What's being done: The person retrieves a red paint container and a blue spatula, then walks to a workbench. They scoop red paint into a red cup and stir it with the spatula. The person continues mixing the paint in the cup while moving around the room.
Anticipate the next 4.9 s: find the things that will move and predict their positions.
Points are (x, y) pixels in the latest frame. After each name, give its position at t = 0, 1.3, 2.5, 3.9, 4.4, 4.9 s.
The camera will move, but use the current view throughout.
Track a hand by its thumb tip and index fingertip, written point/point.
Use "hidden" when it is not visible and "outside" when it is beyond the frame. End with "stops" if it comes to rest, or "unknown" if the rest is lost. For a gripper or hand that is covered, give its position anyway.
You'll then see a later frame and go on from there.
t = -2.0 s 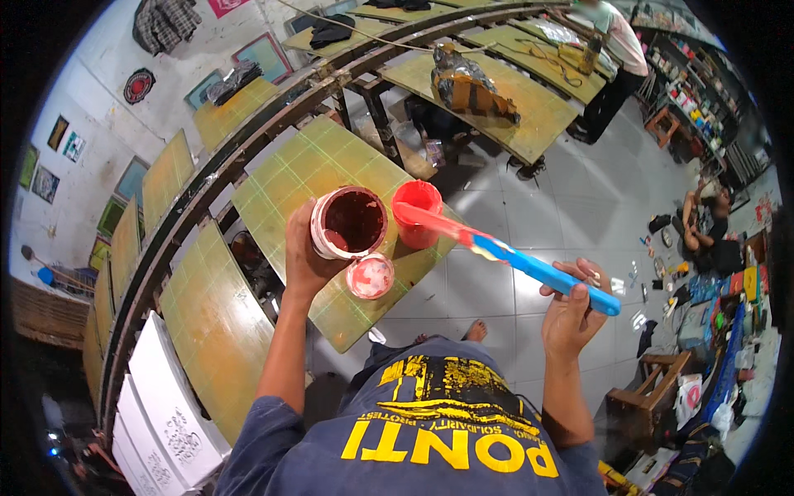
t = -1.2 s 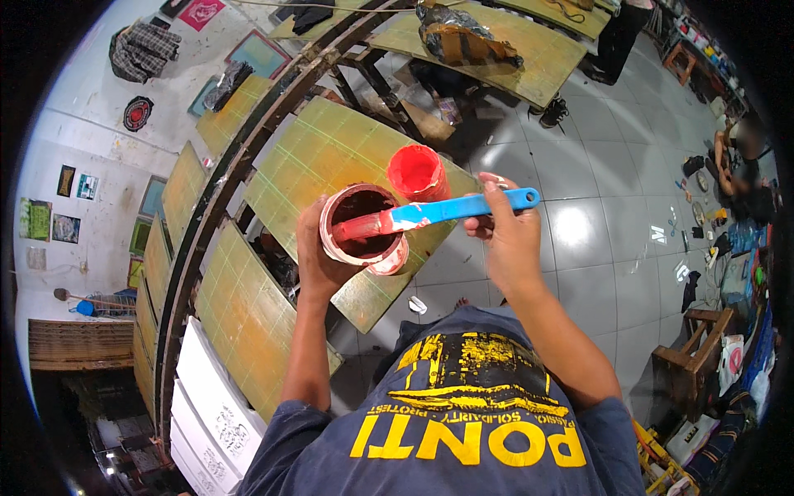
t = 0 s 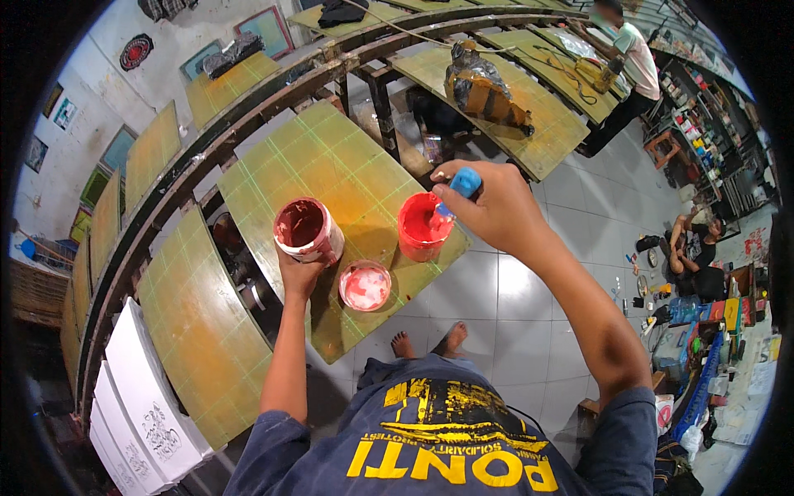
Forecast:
white jar of dark red paint: (306, 231) (329, 231) stops
blue spatula: (452, 198) (473, 174) (573, 267) (568, 261) (561, 256) (552, 270)
red mixing cup: (424, 226) (446, 251) (498, 273) stops
left hand: (331, 257)/(292, 225) (420, 250)/(407, 227) (481, 298)/(468, 246) (466, 298)/(452, 241) (474, 296)/(459, 242) (472, 300)/(457, 245)
right hand: (440, 193)/(441, 174) (456, 171)/(440, 163) (579, 243)/(545, 238) (602, 254)/(559, 242) (582, 258)/(536, 244) (580, 250)/(535, 243)

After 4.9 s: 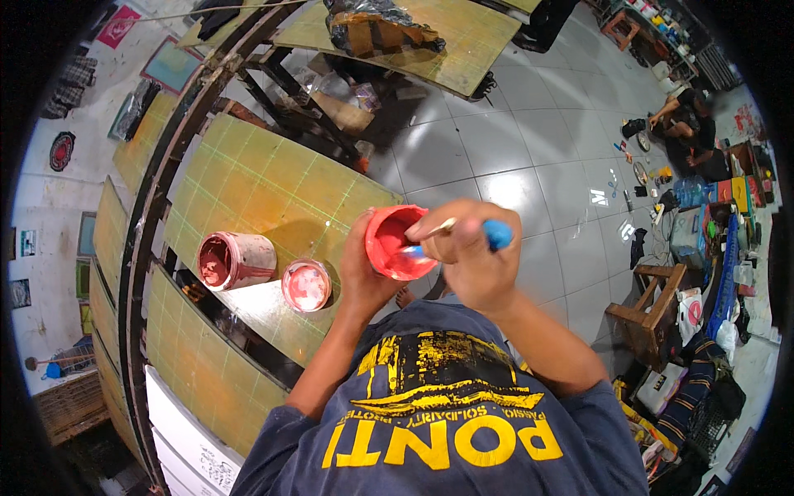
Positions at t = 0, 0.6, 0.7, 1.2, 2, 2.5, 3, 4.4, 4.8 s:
blue spatula: (447, 244) (434, 255) (449, 220) (448, 265) (467, 250) (446, 262) (459, 276) (431, 301) (421, 263)
red mixing cup: (401, 243) (393, 246) (396, 246) (387, 252) (394, 256) (395, 253) (394, 256) (395, 266) (394, 267)
left hand: (418, 264)/(375, 213) (413, 268)/(370, 216) (413, 268)/(369, 216) (405, 272)/(362, 222) (408, 280)/(365, 226) (413, 277)/(372, 225) (404, 277)/(364, 224) (406, 289)/(367, 239) (412, 289)/(376, 242)
right hand: (480, 204)/(418, 208) (494, 225)/(426, 223) (502, 214)/(433, 216) (501, 226)/(424, 224) (504, 223)/(432, 216) (482, 252)/(413, 235) (522, 245)/(455, 233) (464, 335)/(413, 299) (408, 250)/(389, 261)

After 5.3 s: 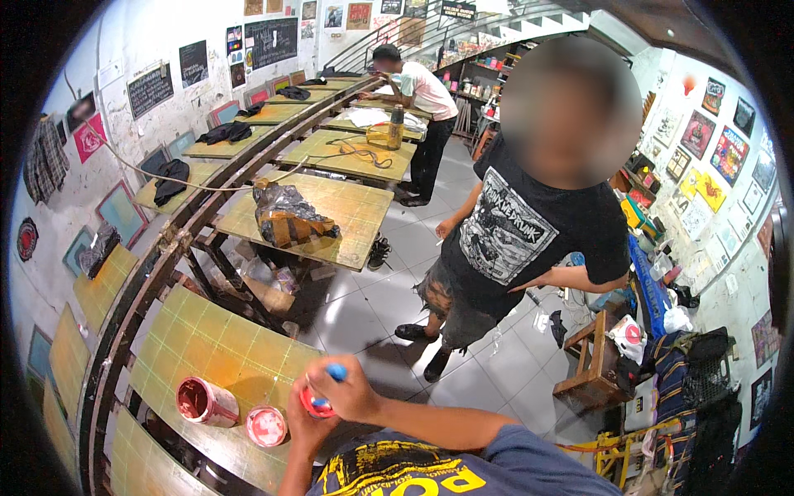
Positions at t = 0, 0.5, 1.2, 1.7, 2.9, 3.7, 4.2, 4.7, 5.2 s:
blue spatula: (328, 389) (331, 357) (338, 364) (345, 368) (341, 419) (372, 344) (399, 347) (392, 352) (372, 353)
red mixing cup: (319, 398) (326, 385) (305, 369) (300, 365) (314, 369) (313, 349) (315, 348) (306, 357) (308, 363)
left hand: (345, 408)/(309, 376) (346, 399)/(310, 368) (324, 379)/(297, 352) (314, 380)/(271, 352) (335, 392)/(301, 358) (330, 364)/(292, 337) (335, 368)/(301, 339) (327, 375)/(292, 348) (334, 381)/(295, 353)
right hand: (311, 371)/(307, 384) (324, 333)/(307, 349) (368, 323)/(344, 339) (414, 337)/(374, 347) (415, 495)/(368, 480) (455, 303)/(432, 309) (486, 315)/(461, 319) (490, 317)/(466, 318) (465, 312)/(445, 314)

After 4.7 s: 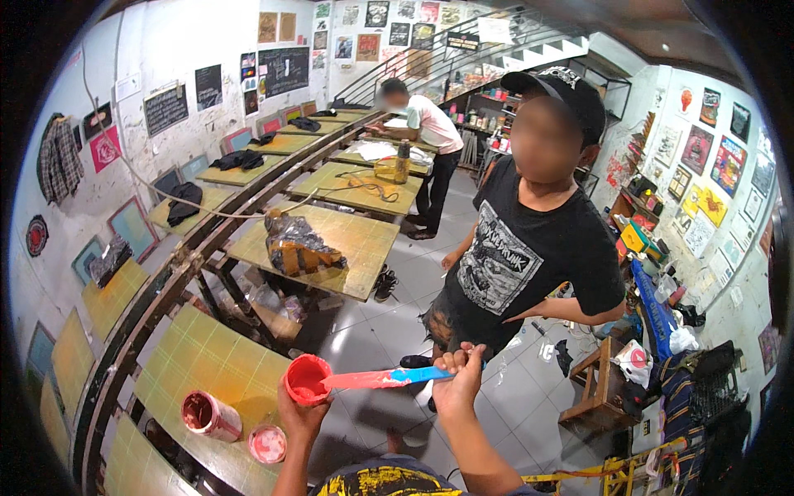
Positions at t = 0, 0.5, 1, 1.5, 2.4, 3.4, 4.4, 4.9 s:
blue spatula: (391, 377) (372, 378) (406, 376) (421, 376) (352, 414) (389, 368) (367, 383) (362, 362)
red mixing cup: (309, 379) (310, 385) (311, 378) (341, 374) (331, 372) (291, 370) (274, 379) (274, 379)
left hand: (328, 397)/(295, 371) (335, 404)/(298, 375) (335, 399)/(300, 370) (356, 397)/(330, 357) (350, 395)/(323, 354) (318, 385)/(280, 362) (290, 438)/(243, 419) (293, 455)/(245, 436)
right hand: (486, 344)/(463, 346) (461, 340)/(442, 342) (500, 348)/(479, 347) (515, 406)/(463, 396) outside/(369, 488) (476, 339)/(456, 343) (439, 354)/(429, 358) (434, 336)/(420, 339)

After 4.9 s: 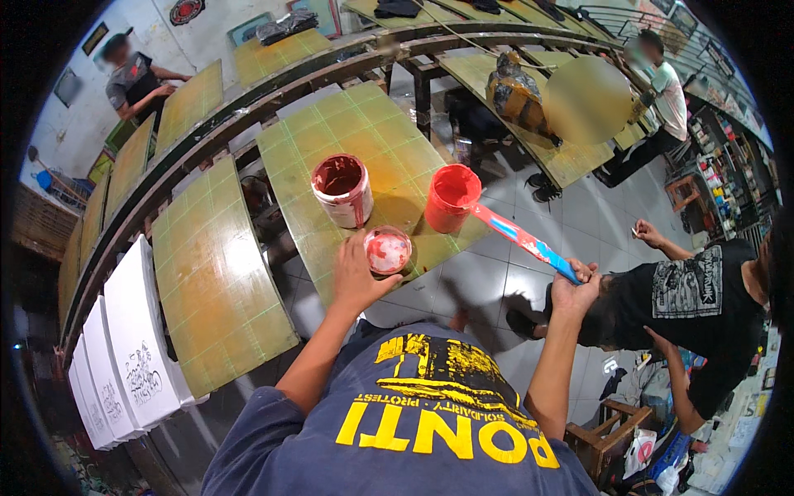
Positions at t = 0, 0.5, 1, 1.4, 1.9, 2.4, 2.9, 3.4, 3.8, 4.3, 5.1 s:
white jar of dark red paint: (341, 190) (341, 190) (341, 190) (341, 190) (357, 198) (352, 201) (368, 224) (382, 223) (382, 222) (391, 219) (392, 221)
blue spatula: (527, 242) (528, 207) (519, 185) (528, 193) (533, 206) (525, 211) (466, 217) (455, 223) (452, 227) (456, 221) (463, 236)
left hand: (396, 279)/(363, 232) (398, 274)/(370, 227) (397, 273)/(367, 227) (369, 243)/(321, 218) (372, 229)/(334, 184) (360, 235)/(320, 189) (357, 258)/(334, 195) (367, 250)/(346, 190) (372, 255)/(347, 191) (385, 253)/(353, 190) (383, 247)/(353, 193)
right hand: (600, 273)/(592, 266) (623, 233)/(604, 221) (588, 165)/(554, 167) (619, 184)/(587, 180) (633, 208)/(607, 200) (637, 215)/(617, 211) (564, 212)/(508, 215) (544, 203)/(506, 213) (546, 201)/(519, 207) (540, 199)/(508, 209) (542, 225)/(499, 242)

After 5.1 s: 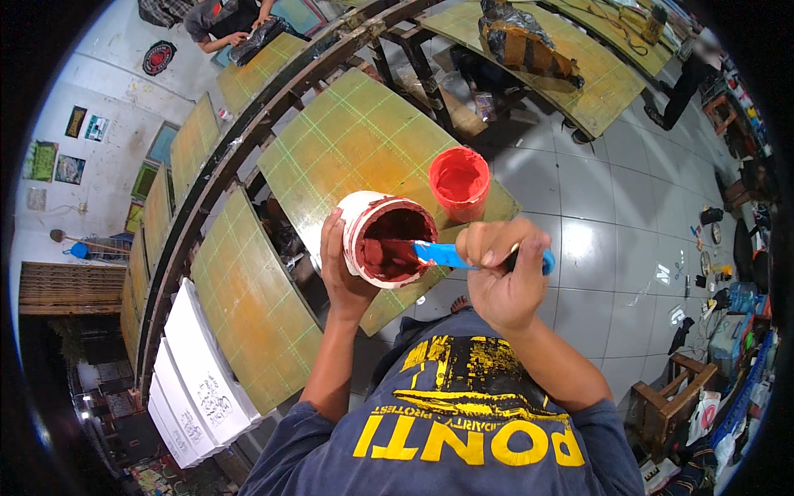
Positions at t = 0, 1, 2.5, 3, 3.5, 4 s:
white jar of dark red paint: (387, 239) (383, 220) (327, 244) (342, 253) (344, 250) (352, 251)
blue spatula: (457, 255) (481, 210) (498, 169) stops
paint-stained round lid: (413, 257) (413, 257) (409, 253) (417, 249) (410, 246) (342, 241)
left hand: (395, 258)/(339, 219) (405, 251)/(344, 206) (366, 260)/(309, 244) (376, 272)/(322, 251) (379, 270)/(326, 246) (390, 267)/(336, 241)
right hand: (552, 233)/(497, 263) (612, 186)/(595, 193) (421, 286)/(425, 217) (416, 284)/(425, 206) (411, 281)/(414, 194) (341, 270)/(313, 196)

